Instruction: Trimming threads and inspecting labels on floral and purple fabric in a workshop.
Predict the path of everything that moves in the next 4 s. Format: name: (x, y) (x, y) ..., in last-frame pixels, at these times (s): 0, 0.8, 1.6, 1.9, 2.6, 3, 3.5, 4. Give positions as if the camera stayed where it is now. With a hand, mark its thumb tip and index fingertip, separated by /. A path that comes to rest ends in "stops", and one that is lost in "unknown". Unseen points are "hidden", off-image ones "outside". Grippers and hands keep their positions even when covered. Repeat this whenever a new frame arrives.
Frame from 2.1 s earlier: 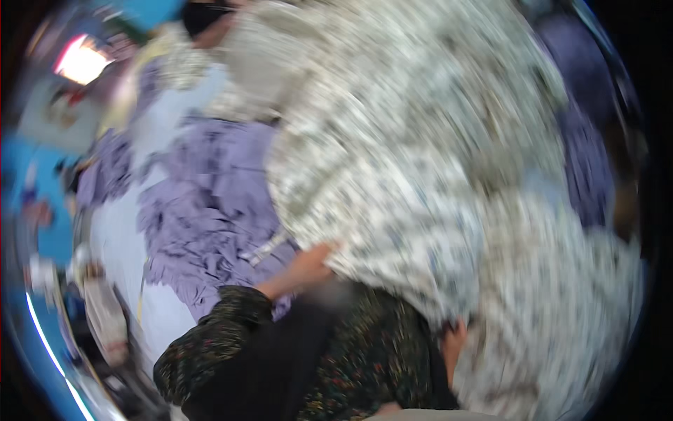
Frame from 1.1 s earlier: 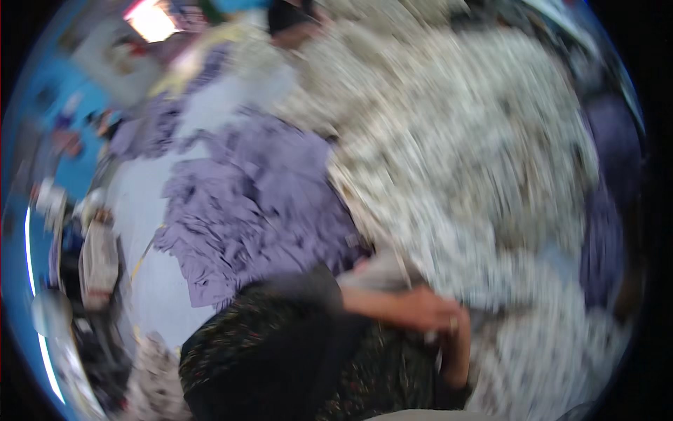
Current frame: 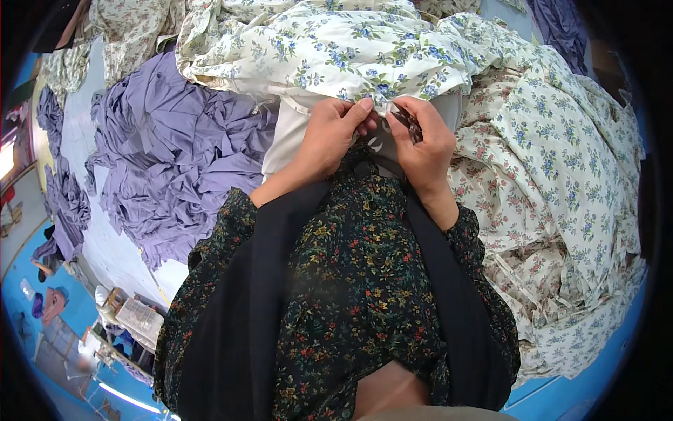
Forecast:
white floral garment with ties: (336, 53) (335, 52) (334, 47) (320, 41) (303, 43) stops
black thread snips: (408, 122) (400, 112) (422, 108) (408, 101) (374, 86) (373, 87) (373, 92) (387, 91)
left hand: (370, 101)/(375, 121) (371, 104)/(377, 119) (372, 100)/(369, 90) (361, 90)/(361, 85) (352, 89)/(353, 82) (354, 92)/(355, 85) (357, 94)/(356, 87) (358, 98)/(361, 91)
right hand: (395, 115)/(400, 103) (396, 112)/(406, 104) (410, 109)/(388, 116) (434, 80)/(414, 69) (372, 90)/(382, 81) (372, 91)/(380, 81) (372, 94)/(379, 85) (379, 91)/(388, 84)

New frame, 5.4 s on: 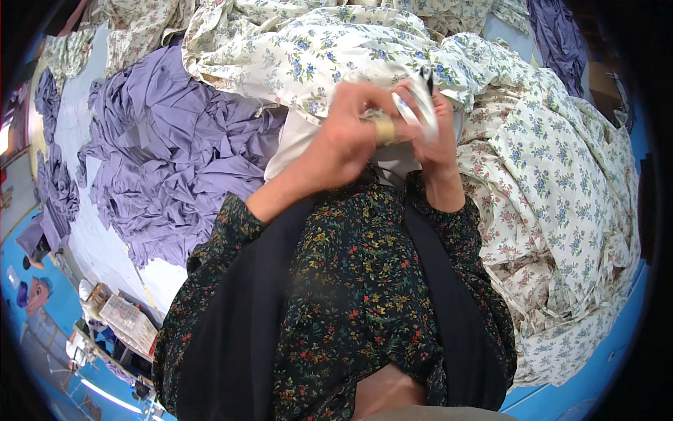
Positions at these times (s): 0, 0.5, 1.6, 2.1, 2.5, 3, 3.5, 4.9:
white floral garment with ties: (331, 51) (337, 60) (338, 60) (347, 60) (352, 54) (355, 59) stops
black thread snips: (427, 82) (425, 123) (413, 123) (416, 127) (432, 139) (469, 129) (421, 131) (438, 133)
left hand: (377, 136)/(405, 129) (387, 115)/(382, 135) (387, 116)/(384, 134) (386, 90)/(381, 108) (402, 83)/(406, 93) (404, 116)/(396, 117) (403, 119)/(396, 117) (414, 130)/(411, 129)
right hand: (404, 91)/(400, 87) (406, 118)/(407, 120) (410, 126)/(418, 119) (404, 126)/(400, 118) (417, 138)/(408, 137) (449, 123)/(444, 123) (420, 133)/(421, 130) (426, 138)/(418, 142)

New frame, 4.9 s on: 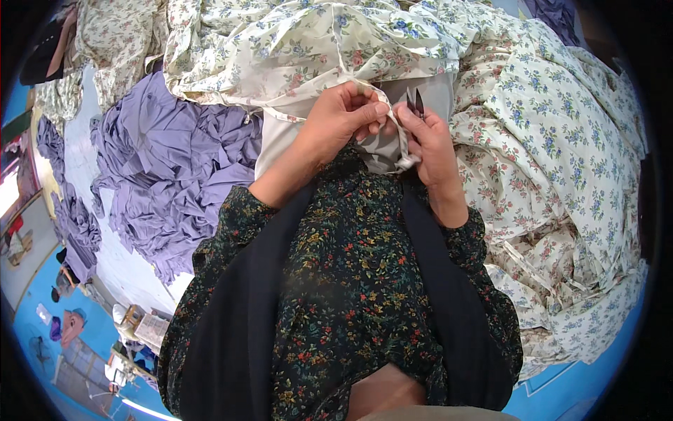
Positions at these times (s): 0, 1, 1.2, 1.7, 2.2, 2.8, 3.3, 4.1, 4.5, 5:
white floral garment with ties: (316, 47) (312, 48) (315, 46) (313, 48) (300, 56) (294, 60) (294, 59) (290, 52) stops
black thread snips: (416, 105) (416, 110) (428, 105) (424, 103) (374, 102) (373, 112) (374, 106) (366, 103) (363, 104) (354, 103)
left hand: (387, 107)/(386, 107) (369, 95)/(370, 102) (366, 92)/(368, 99) (214, 35)/(237, 26) (340, 111)/(346, 117) (351, 124)/(352, 119) (352, 126)/(353, 120) (333, 94)/(336, 92) (336, 96)/(339, 95) (337, 100)/(337, 99)
right hand: (404, 114)/(397, 120) (400, 115)/(394, 113) (411, 114)/(401, 109) (409, 107)/(401, 105) (356, 117)/(356, 119) (365, 114)/(376, 103) (378, 107)/(380, 108) (359, 108)/(369, 98) stops

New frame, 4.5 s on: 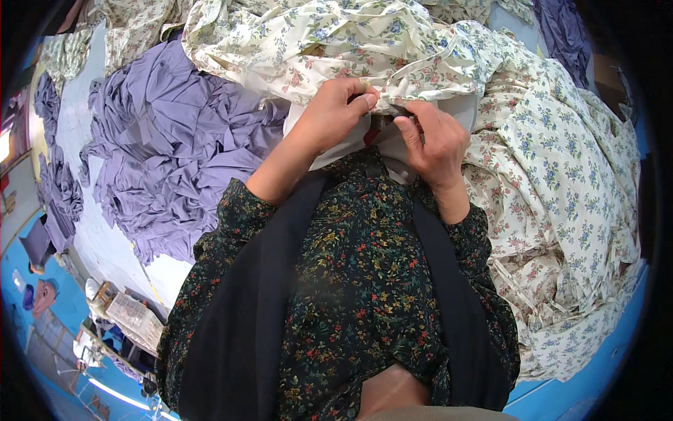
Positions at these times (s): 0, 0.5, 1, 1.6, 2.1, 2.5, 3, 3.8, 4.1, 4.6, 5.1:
white floral garment with ties: (334, 47) (334, 47) (334, 47) (336, 47) (341, 47) (340, 46) (346, 42) (370, 15) (372, 18) (364, 16) (366, 25)
black thread snips: (405, 113) (396, 110) (397, 108) (407, 115) (399, 114) (423, 122) (431, 124) (446, 144) (447, 149) (445, 140) (451, 134)
left hand: (376, 99)/(375, 99) (376, 103)/(373, 102) (378, 104)/(374, 104) (381, 103)/(379, 104) (380, 104)/(377, 103) (382, 108)/(394, 99) (381, 79)/(391, 99) (395, 65)/(400, 64) (397, 72)/(396, 66) (385, 52)/(384, 48) (425, 126)/(422, 125)
right hand: (398, 118)/(410, 110) (397, 117)/(410, 113) (399, 114)/(410, 108) (406, 121)/(410, 116) (401, 118)/(409, 111) (430, 107)/(414, 118) (409, 130)/(404, 124) (429, 143)/(425, 141) (428, 147)/(426, 139) (429, 143)/(424, 140) (439, 135)/(432, 138)

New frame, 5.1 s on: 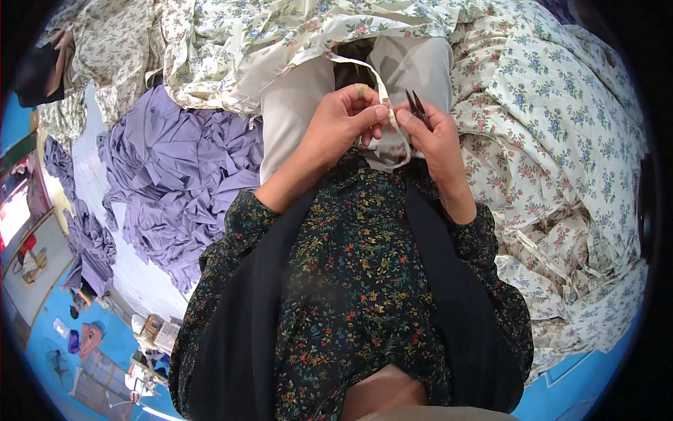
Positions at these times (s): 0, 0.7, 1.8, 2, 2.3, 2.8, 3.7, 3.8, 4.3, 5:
white floral garment with ties: (294, 29) (293, 36) stops
black thread snips: (419, 109) (446, 92) (413, 115) (414, 112) (426, 112) (407, 109) (413, 108) (434, 94) (396, 113) (401, 114)
left hand: (386, 109)/(385, 109) (385, 120)/(384, 119) (352, 82)/(355, 82) (367, 93)/(368, 99) (360, 87)/(359, 94) (386, 105)/(386, 113) stops
right hand: (405, 113)/(399, 119) (430, 97)/(424, 97) (396, 121)/(392, 119) (398, 120)/(393, 117) (410, 121)/(402, 116) (396, 118)/(390, 114) (399, 113)/(395, 115) (422, 103)/(412, 104) (397, 115)/(399, 114) (401, 115)/(404, 116)

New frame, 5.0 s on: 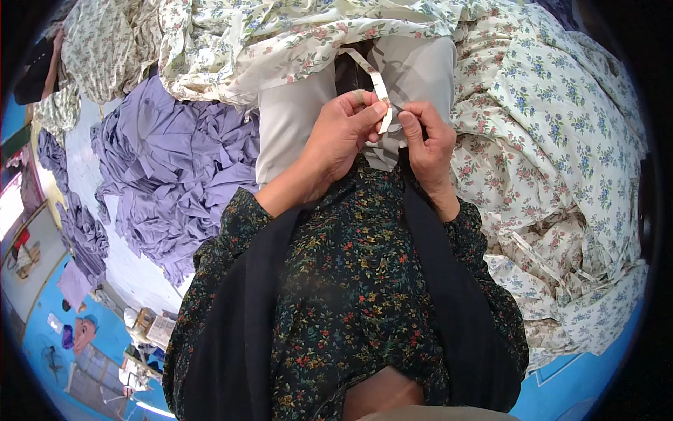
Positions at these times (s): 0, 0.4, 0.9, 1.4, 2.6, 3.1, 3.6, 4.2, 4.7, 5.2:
white floral garment with ties: (294, 34) (295, 34) (294, 35) (297, 36) (398, 27) outside (319, 38) (317, 46) (308, 37) (297, 37)
black thread snips: (404, 113) (420, 107) (417, 110) (409, 117) hidden hidden hidden (400, 87) (388, 77) (375, 67)
left hand: (385, 104)/(386, 108) (388, 110)/(390, 108) (386, 107)/(387, 111) (382, 104)/(387, 109) (252, 58)/(261, 51) (54, 109)/(51, 105) (164, 160)/(162, 142) (356, 121)/(363, 110) (351, 68)/(348, 68) (354, 67)/(353, 67)

